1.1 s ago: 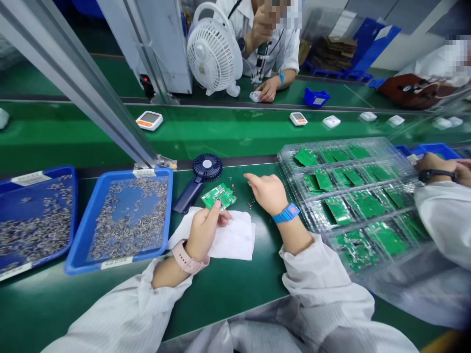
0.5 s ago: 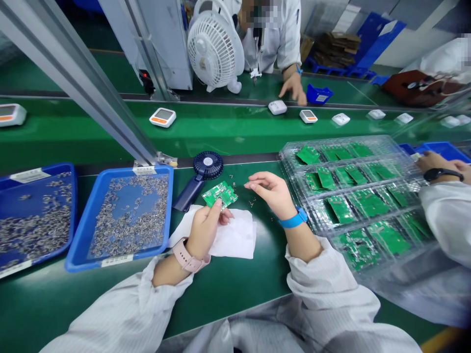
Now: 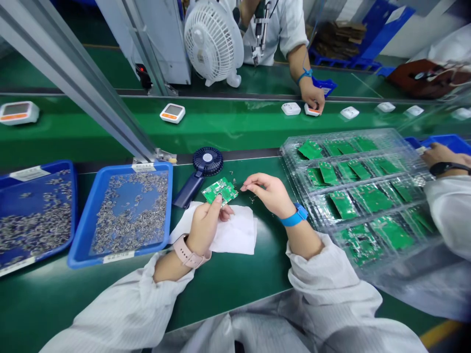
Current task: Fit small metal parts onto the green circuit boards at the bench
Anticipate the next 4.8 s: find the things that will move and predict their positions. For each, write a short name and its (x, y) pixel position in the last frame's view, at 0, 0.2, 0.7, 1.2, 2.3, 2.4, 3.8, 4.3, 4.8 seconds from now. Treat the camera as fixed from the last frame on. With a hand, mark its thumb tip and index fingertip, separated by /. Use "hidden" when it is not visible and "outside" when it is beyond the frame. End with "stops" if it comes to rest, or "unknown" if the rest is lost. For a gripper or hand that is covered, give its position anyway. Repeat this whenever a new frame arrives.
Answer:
green circuit board: (220, 191) (221, 193) (222, 195) (222, 196) (350, 207) (349, 204) (338, 208) stops
green circuit board: (344, 205) (344, 205) (344, 205) (344, 205) hidden hidden (352, 204) (364, 204) (363, 200)
right hand: (246, 186)/(244, 186) (245, 188)/(245, 190) (241, 195)/(239, 202) (242, 197)/(236, 205) (360, 223)/(358, 228) (362, 222)/(360, 228) (363, 198)/(361, 194) (392, 202)/(395, 207) (388, 195)/(391, 201)

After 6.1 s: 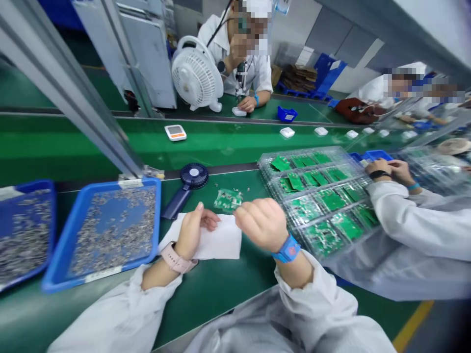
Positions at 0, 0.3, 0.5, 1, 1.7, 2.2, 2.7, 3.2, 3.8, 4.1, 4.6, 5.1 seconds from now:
green circuit board: (228, 200) (211, 205) (213, 209) (216, 212) (225, 209) (204, 198) (206, 198) (206, 199) stops
left hand: (203, 202)/(218, 221) (206, 205)/(209, 220) (206, 206)/(210, 222) (207, 209)/(210, 224) (221, 213)/(221, 229) (201, 201)/(214, 217) (203, 201)/(215, 217) (204, 202)/(216, 218) (205, 202)/(217, 218) (205, 202)/(216, 218) (209, 204)/(219, 221) (210, 204)/(219, 220)
right hand: (241, 215)/(238, 218) (220, 217)/(218, 215) (230, 191)/(226, 190) (223, 202)/(222, 202) (229, 199)/(229, 203) (251, 185)/(246, 182) (241, 190)/(236, 191) (236, 196)/(227, 196) (234, 204)/(225, 210) (230, 209)/(225, 210) (225, 201)/(227, 202) (221, 204)/(222, 207)

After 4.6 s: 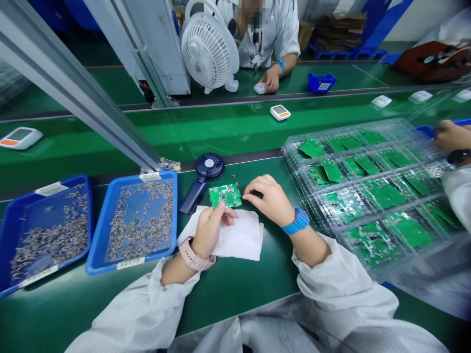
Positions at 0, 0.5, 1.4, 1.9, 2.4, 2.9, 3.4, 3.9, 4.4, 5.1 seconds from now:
small metal part: (242, 198) (236, 199) (234, 202) (234, 202) (235, 202) (234, 202) hidden hidden hidden hidden
small metal part: hidden hidden hidden hidden hidden hidden hidden hidden (269, 206) (255, 202)
right hand: (243, 195)/(245, 197) (238, 199)/(239, 202) (235, 200)/(237, 205) (238, 200)/(238, 206) (241, 202)/(238, 210) (239, 203)/(236, 211) (271, 187)/(265, 188) (278, 211)/(273, 214) (277, 206)/(270, 205) (261, 201)/(257, 203)

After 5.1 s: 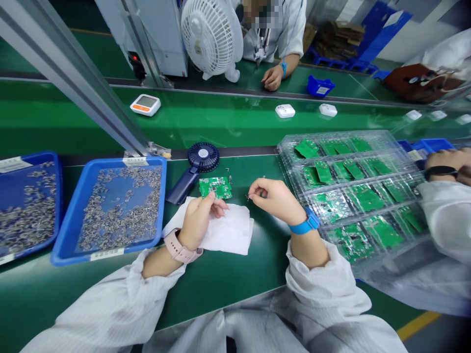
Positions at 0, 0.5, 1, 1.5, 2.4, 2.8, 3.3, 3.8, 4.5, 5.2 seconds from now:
small metal part: (248, 197) (233, 193) (230, 196) stops
right hand: (254, 196)/(250, 198) (236, 193)/(235, 195) (236, 195)/(232, 199) (233, 195)/(230, 200) (234, 195)/(233, 201) (233, 197)/(233, 201) (235, 197)/(235, 200) (234, 197)/(235, 201) (234, 197)/(235, 201) (235, 195)/(231, 199)

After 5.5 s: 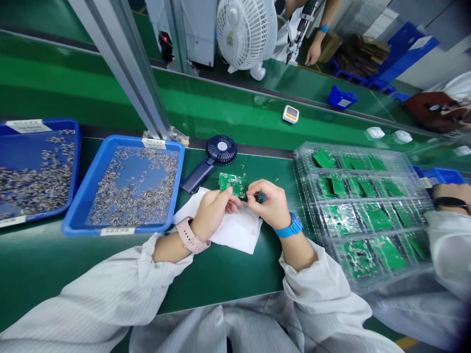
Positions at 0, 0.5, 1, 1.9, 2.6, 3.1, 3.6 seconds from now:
green circuit board: (233, 184) (232, 186) (234, 186) (348, 218) stops
green circuit board: (339, 185) (339, 185) (339, 185) (339, 185) (356, 181) (240, 175) (231, 182)
left hand: (233, 187)/(241, 205) (232, 188)/(241, 205) (237, 190)/(240, 207) (237, 192)/(245, 212) (241, 193)/(245, 213) (239, 188)/(242, 210) (232, 187)/(234, 210)
right hand: (251, 195)/(249, 198) (247, 198)/(248, 202) (249, 197)/(248, 200) (362, 224)/(358, 224) (373, 195)/(364, 196) (243, 190)/(246, 190) (274, 186)/(272, 183)

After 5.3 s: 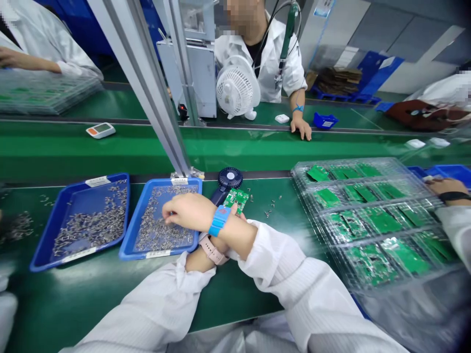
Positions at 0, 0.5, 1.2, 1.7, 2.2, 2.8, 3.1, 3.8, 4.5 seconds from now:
pinch of small metal parts: (165, 219) (168, 222) (262, 182) (275, 184) (279, 190) (279, 190) (279, 190) hidden hidden
right hand: (166, 220)/(169, 222) (169, 223)/(170, 224) (263, 178)/(263, 176) (278, 183)/(274, 180) (289, 186)/(279, 181) (287, 190)/(276, 183) (286, 189)/(277, 184) (279, 187)/(278, 187) (270, 192)/(267, 191)

